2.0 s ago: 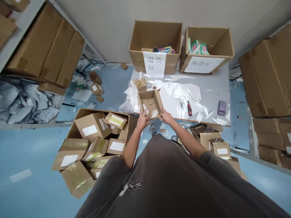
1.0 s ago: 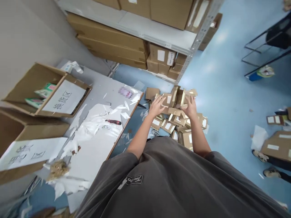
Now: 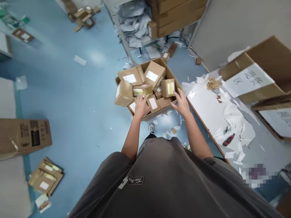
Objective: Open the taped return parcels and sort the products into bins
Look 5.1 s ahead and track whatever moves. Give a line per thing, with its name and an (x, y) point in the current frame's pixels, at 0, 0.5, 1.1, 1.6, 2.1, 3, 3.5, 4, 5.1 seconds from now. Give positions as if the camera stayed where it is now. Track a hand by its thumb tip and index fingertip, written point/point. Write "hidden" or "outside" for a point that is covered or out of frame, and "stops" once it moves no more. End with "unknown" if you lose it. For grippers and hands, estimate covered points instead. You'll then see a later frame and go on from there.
medium taped parcel with white label: (124, 93) (125, 93) (137, 96) (158, 97) (161, 101) stops
long parcel with yellow tape: (131, 76) (131, 76) (131, 76) (131, 76) (131, 76) (124, 77) (119, 72) (120, 81) (122, 83)
small parcel with yellow tape: (142, 90) (142, 90) (142, 90) (142, 90) (142, 88) (132, 82) (132, 82) (132, 82) (142, 87)
left hand: (150, 106)/(149, 95) (125, 97)/(116, 96) (142, 108)/(136, 99) (155, 109)/(156, 98) (149, 91)/(147, 87) (130, 86)/(127, 80) (124, 84)/(124, 82) (121, 93)/(123, 89) (143, 96)/(140, 85)
right hand: (171, 104)/(173, 91) (147, 101)/(143, 92) (147, 98)/(138, 85) (168, 100)/(162, 91) (165, 102)/(161, 96) (130, 81)/(124, 69) (127, 83)/(127, 75) (126, 90)/(126, 86) (149, 94)/(144, 82)

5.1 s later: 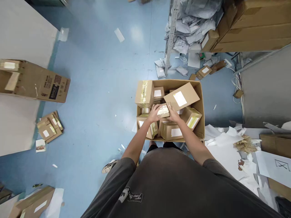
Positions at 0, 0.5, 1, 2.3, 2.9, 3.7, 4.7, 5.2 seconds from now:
small parcel with yellow tape: (163, 111) (165, 111) (170, 106) stops
large taped parcel with white label: (182, 97) (182, 97) (180, 97) (226, 129) (241, 187) (237, 185) (251, 193) (251, 192)
left hand: (159, 118)/(162, 106) (164, 119)/(164, 107) (171, 104)/(166, 92) (205, 128)/(218, 109) (228, 178)/(240, 175) (215, 174)/(222, 169) (229, 188)/(241, 186) (261, 184)/(267, 173)
right hand: (166, 119)/(167, 103) (173, 116)/(172, 105) (187, 107)/(189, 93) (215, 146)/(241, 144) (216, 189)/(234, 197) (244, 198)/(250, 196) (231, 197)/(237, 193) (261, 205)/(266, 201)

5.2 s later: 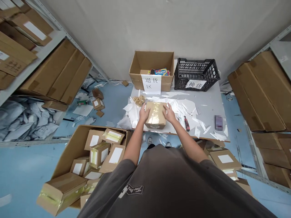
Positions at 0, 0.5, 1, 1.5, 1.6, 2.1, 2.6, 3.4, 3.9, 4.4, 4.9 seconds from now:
large taped parcel with white label: (156, 114) (159, 116) (162, 117) (162, 115) (161, 118) (161, 115) (162, 117) (161, 114) stops
red and black utility knife: (187, 124) (187, 124) (187, 124) (187, 124) (187, 124) (187, 124) (187, 124) (186, 123) (184, 112) (162, 106) (170, 114)
left hand: (150, 108)/(145, 101) (153, 120)/(148, 110) (158, 118)/(154, 112) (157, 120)/(153, 111) (155, 115)/(150, 106) (158, 127)/(154, 113) (157, 112)/(150, 104) (159, 121)/(156, 105) (161, 121)/(157, 105) stops
right hand: (163, 110)/(163, 105) (166, 118)/(167, 110) (168, 118)/(169, 111) (171, 121)/(171, 112) (171, 115)/(172, 106) (168, 126)/(167, 114) (165, 110)/(167, 102) (186, 123)/(188, 123) (183, 114)/(184, 111) (161, 107)/(162, 105) (162, 120)/(165, 118)

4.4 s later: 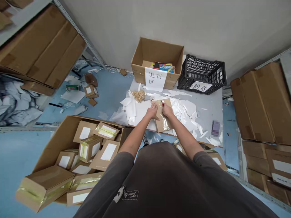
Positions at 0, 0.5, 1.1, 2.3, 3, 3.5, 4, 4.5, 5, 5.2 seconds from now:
large taped parcel with white label: (163, 115) (164, 115) (164, 114) (158, 117) stops
red and black utility knife: (163, 106) (172, 116) (182, 128) (179, 130) (183, 138) (183, 135) (176, 130) (175, 127) (174, 126) (177, 117)
left hand: (162, 121)/(159, 104) (161, 121)/(159, 105) (163, 122)/(158, 105) (161, 133)/(165, 120) (160, 132)/(164, 120) (164, 123)/(167, 112) (165, 121)/(166, 112) (165, 123)/(167, 113) (162, 120)/(164, 110) (155, 116)/(153, 107)
right hand: (162, 107)/(163, 105) (162, 121)/(165, 119) (177, 128)/(181, 126) (174, 128)/(173, 130) (171, 129)/(172, 131) (177, 131)/(177, 133) (174, 130)/(173, 128) (176, 128)/(176, 127) (168, 127)/(174, 125) (170, 118)/(176, 117)

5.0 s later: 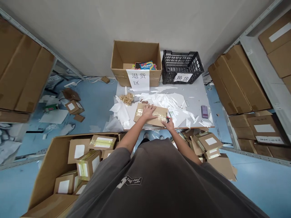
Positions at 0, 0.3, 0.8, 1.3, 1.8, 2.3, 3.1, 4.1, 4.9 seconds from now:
red and black utility knife: (168, 119) (168, 110) (167, 108) (165, 105) (171, 112) (175, 121) (173, 124) (172, 121) (171, 118)
left hand: (156, 117)/(155, 107) (148, 115)/(144, 107) (148, 123)/(153, 120) (153, 126)/(158, 118) (159, 125)/(160, 113) (159, 125)/(160, 113) (158, 125)/(160, 113) (160, 115)/(161, 105) (159, 116)/(159, 108)
right hand: (163, 121)/(167, 119) (162, 113)/(168, 110) unknown

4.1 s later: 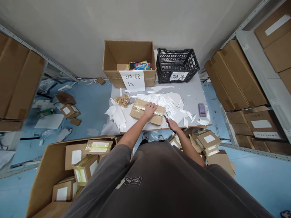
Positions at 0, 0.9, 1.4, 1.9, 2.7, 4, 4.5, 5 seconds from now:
red and black utility knife: (169, 122) (168, 119) (165, 120) (173, 119) (162, 106) (155, 123) (162, 122) (154, 123)
left hand: (156, 116)/(158, 106) (156, 118)/(155, 110) (155, 116)/(155, 110) (157, 117)/(155, 110) (145, 124)/(139, 116) (144, 120)/(139, 116) (148, 121)/(145, 119) unknown
right hand: (168, 119)/(168, 123) (166, 119)/(167, 118) (163, 120)/(165, 119) (165, 119)/(164, 119) (154, 108)/(160, 106) (150, 121)/(150, 117) (159, 118)/(159, 118) (149, 119)/(149, 117)

